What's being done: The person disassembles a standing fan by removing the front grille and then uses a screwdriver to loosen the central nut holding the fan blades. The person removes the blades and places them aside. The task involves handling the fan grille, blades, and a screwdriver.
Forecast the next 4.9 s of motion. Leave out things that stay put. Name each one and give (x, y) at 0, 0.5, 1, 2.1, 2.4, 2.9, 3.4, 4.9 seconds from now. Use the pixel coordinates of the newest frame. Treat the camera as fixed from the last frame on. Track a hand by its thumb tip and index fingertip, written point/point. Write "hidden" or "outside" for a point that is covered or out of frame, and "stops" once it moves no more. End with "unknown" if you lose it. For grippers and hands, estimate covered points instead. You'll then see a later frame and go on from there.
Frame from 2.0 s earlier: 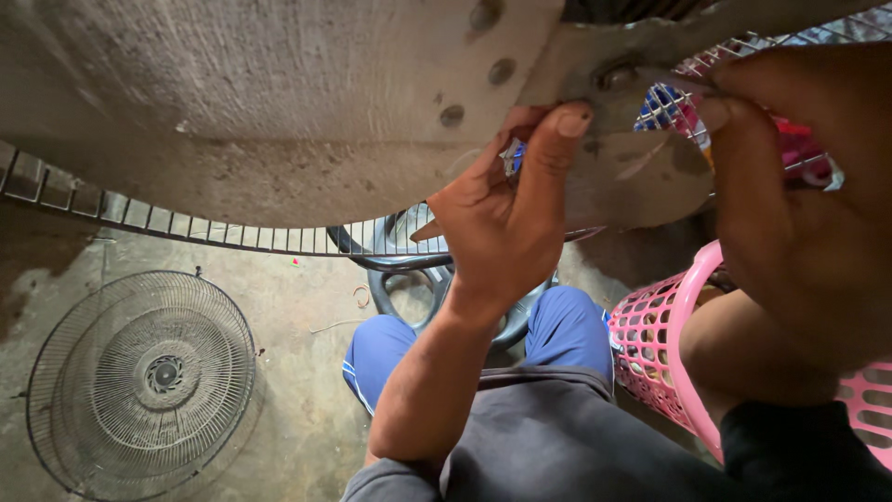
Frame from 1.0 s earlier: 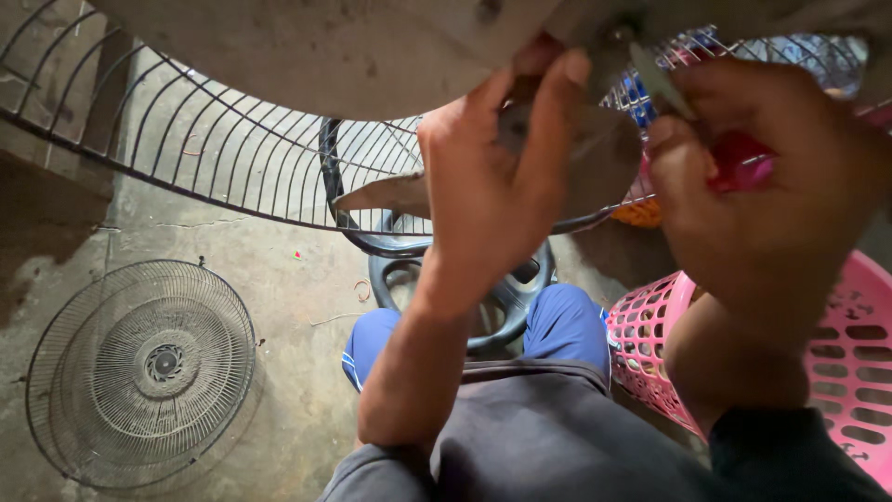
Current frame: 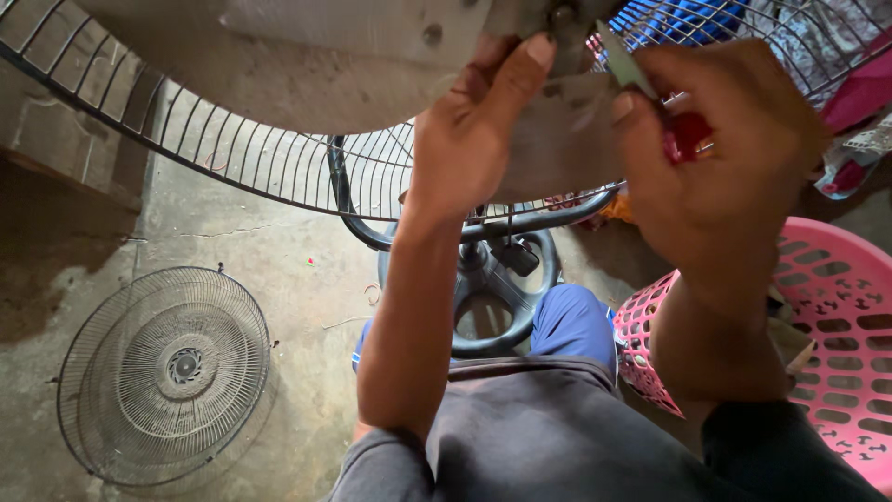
red-handled scissors: (658, 109) (660, 108) (657, 108) (653, 108) (659, 94) (649, 105) (647, 86) (663, 76)
left hand: (537, 47)/(549, 23) (537, 49)/(553, 34) (541, 46)/(553, 22) (546, 51)/(549, 5) (541, 63)/(552, 50) (542, 62)/(554, 48) (538, 48)/(552, 41) (542, 46)/(553, 34)
right hand: (648, 113)/(645, 80) (652, 108)/(647, 81) (648, 109)/(651, 76) (638, 111)/(649, 82) (649, 95)/(658, 63) (642, 111)/(647, 75) (655, 95)/(647, 68) (653, 53)/(648, 39)

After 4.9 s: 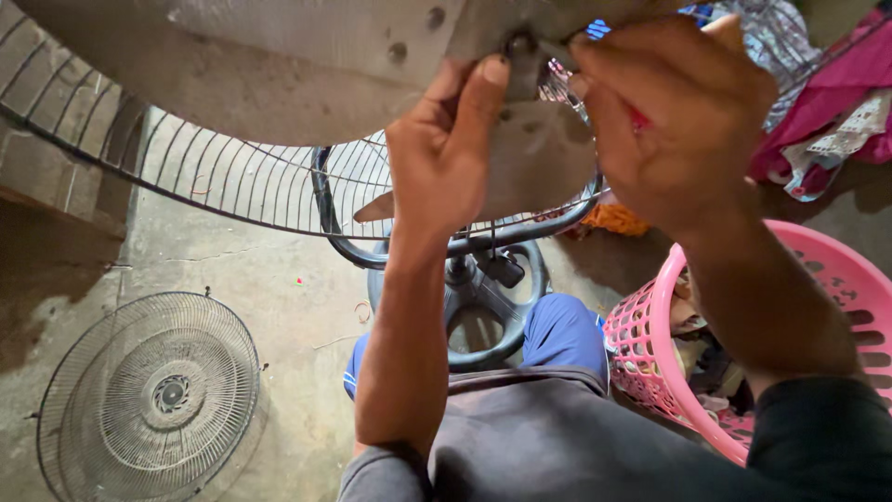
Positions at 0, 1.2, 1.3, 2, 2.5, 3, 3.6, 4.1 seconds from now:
red-handled scissors: (608, 92) (669, 93) (674, 99) (660, 204) (654, 186) (841, 292) outside (758, 354)
metal three-blade fan propeller: (520, 46) (506, 39) (502, 41) outside outside outside outside (752, 41)
left hand: (494, 68)/(506, 55) (490, 74)/(505, 73) (484, 79)/(493, 54) (480, 50)/(451, 5) (461, 65)/outside unknown
right hand: (597, 71)/(590, 59) (651, 107)/(655, 69) (657, 114)/(666, 75) (645, 184)/(667, 157) (645, 170)/(668, 135) (795, 242)/(788, 201) (856, 247)/(829, 175) (691, 284)/(671, 256)

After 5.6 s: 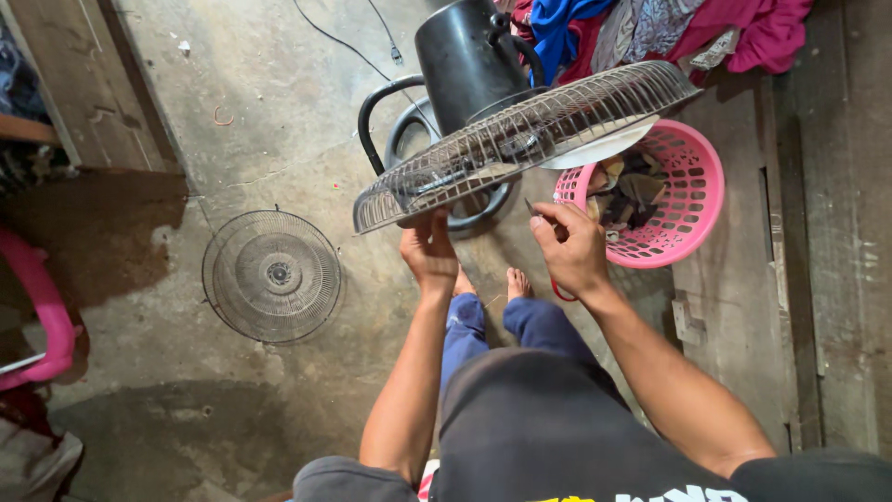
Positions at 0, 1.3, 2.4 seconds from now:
red-handled scissors: (552, 243) (573, 246) (451, 306)
metal three-blade fan propeller: (505, 174) (498, 186) (577, 212)
left hand: (441, 212)/(433, 201) (496, 194)/(491, 187) (465, 320)/(470, 306)
right hand: (535, 219)/(537, 207) (548, 232)/(543, 217) (479, 303)/(470, 296)

